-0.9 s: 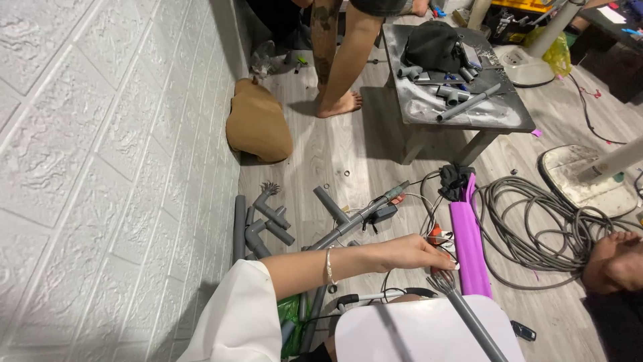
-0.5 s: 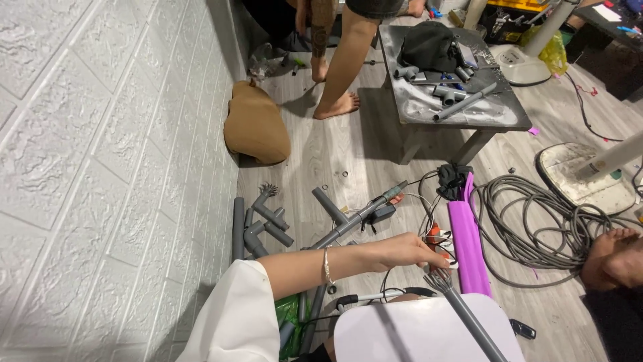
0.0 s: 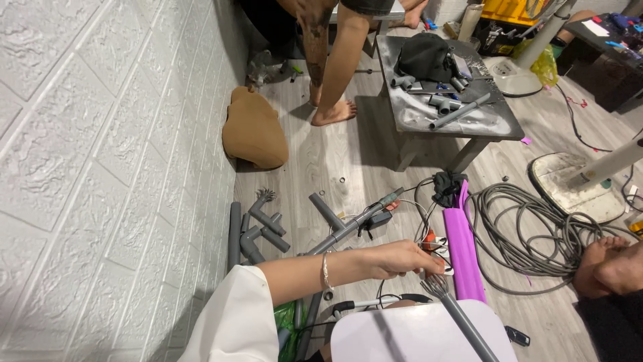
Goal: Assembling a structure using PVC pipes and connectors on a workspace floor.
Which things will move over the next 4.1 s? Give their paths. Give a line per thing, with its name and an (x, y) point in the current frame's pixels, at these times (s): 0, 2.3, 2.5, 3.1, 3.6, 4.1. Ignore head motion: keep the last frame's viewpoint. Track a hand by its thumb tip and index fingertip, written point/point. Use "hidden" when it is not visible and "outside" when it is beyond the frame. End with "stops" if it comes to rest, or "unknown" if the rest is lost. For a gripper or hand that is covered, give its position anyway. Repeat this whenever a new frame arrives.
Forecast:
gray PVC pipe with frayed claw end: (457, 316) (464, 314) (462, 309) (445, 284) (426, 261) (434, 250)
left hand: (441, 270)/(439, 276) (481, 325)/(490, 329) (478, 322)/(486, 326) (465, 302)/(470, 301) (449, 289)/(457, 290) (449, 262)/(455, 259)

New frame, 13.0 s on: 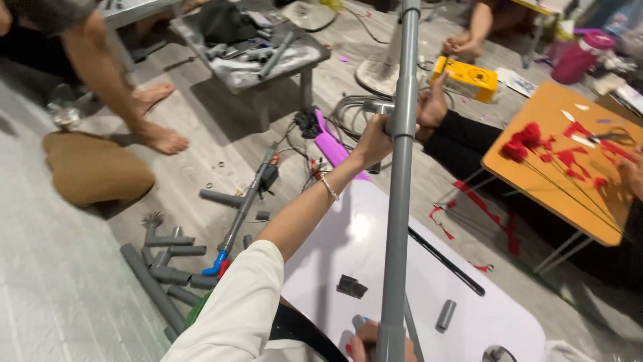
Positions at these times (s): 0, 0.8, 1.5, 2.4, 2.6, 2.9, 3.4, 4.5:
long gray PVC pipe assembly with legs: (400, 181) (463, 196) (514, 235) (559, 302) (582, 317) (617, 346) (627, 344) (418, 192)
left hand: (416, 132)/(405, 140) (454, 152)/(451, 153) (537, 186)/(534, 191) (594, 265)/(592, 266) (625, 287)/(619, 282) outside outside (412, 129)/(410, 134)
right hand: (353, 336)/(359, 348) (436, 296)/(435, 296) (437, 336)/(437, 338) outside outside outside outside (396, 316)/(399, 312)

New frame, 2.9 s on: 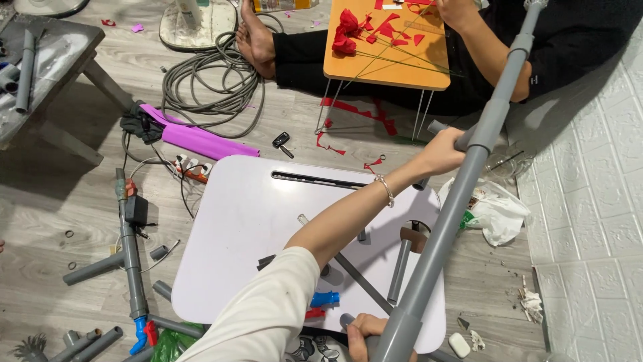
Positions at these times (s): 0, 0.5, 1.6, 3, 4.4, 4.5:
long gray PVC pipe assembly with legs: (457, 201) (461, 196) (269, 158) (373, 173) (307, 158) (299, 156)
gray PVC pipe with frayed claw end: (530, 18) (536, 4) hidden (91, 129) (115, 136) (85, 130)
left hand: (475, 162)/(476, 157) (479, 155)/(476, 154) (221, 97)/(223, 103) (310, 173)/(306, 173) (30, 155)/(72, 139) (32, 145)/(30, 134)
right hand: (353, 330)/(354, 341) (357, 330)/(355, 343) (295, 293)/(297, 286) (499, 195)/(494, 192) (330, 200)/(310, 154) (309, 194)/(287, 133)

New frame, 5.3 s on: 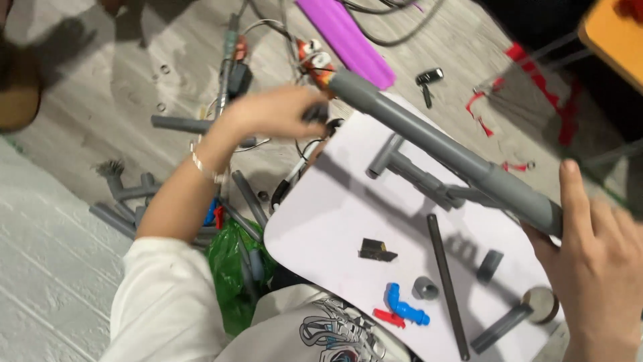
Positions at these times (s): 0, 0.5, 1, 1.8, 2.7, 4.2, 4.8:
long gray PVC pipe assembly with legs: (517, 195) (551, 244) (551, 244) (551, 244) (547, 238) (486, 203) (478, 207)
gray PVC pipe with frayed claw end: (316, 113) (390, 215) (437, 290) (517, 261) (492, 241) (471, 223) (475, 229)
left hand: (318, 132)/(314, 125) (399, 237)/(428, 221) (435, 293)/(429, 259) (464, 229)/(453, 210) (492, 192)/(474, 205) (445, 215)/(435, 188) (445, 217)/(433, 193)
right hand: (536, 216)/(574, 163) outside/(607, 359) (473, 313)/(482, 322) (521, 273)/(523, 256) (499, 259)/(495, 247) (595, 287)/(608, 291) (600, 289)/(603, 310)

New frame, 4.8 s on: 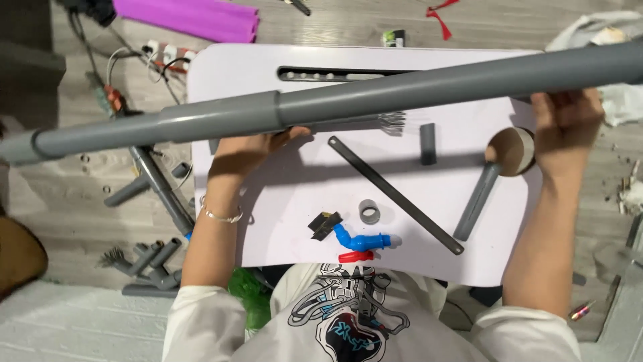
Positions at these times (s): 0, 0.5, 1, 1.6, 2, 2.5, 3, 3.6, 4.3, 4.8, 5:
long gray PVC pipe assembly with legs: (352, 99) (361, 86) (338, 57) stops
gray PVC pipe with frayed claw end: (362, 123) (372, 112) (332, 116) stops
short gray PVC pipe: (476, 201) (476, 201) (472, 195) (394, 171) (220, 184) (222, 208) (287, 198) (278, 203) (262, 201) stops
medium-length straight gray PVC pipe: (195, 215) (195, 215) (195, 215) (195, 215) (195, 215) (195, 215) (195, 215) (195, 215) (202, 202) outside outside
left hand: (308, 136)/(289, 119) (266, 155)/(231, 104) (237, 177)/(208, 154) (215, 189)/(210, 179) (218, 189)/(218, 170) (234, 214)/(230, 195) (179, 219)/(176, 209) (247, 212)/(244, 219) (217, 173)/(218, 177) outside outside
right hand: (537, 93)/(550, 114) (532, 112)/(611, 58) (468, 186)/(487, 174) (401, 182)/(408, 154) (259, 229)/(232, 210) (278, 197)/(261, 178) (300, 188)/(296, 175) (297, 197)/(287, 162) (318, 203)/(307, 160) (343, 207)/(317, 160) (303, 264)/(273, 208)

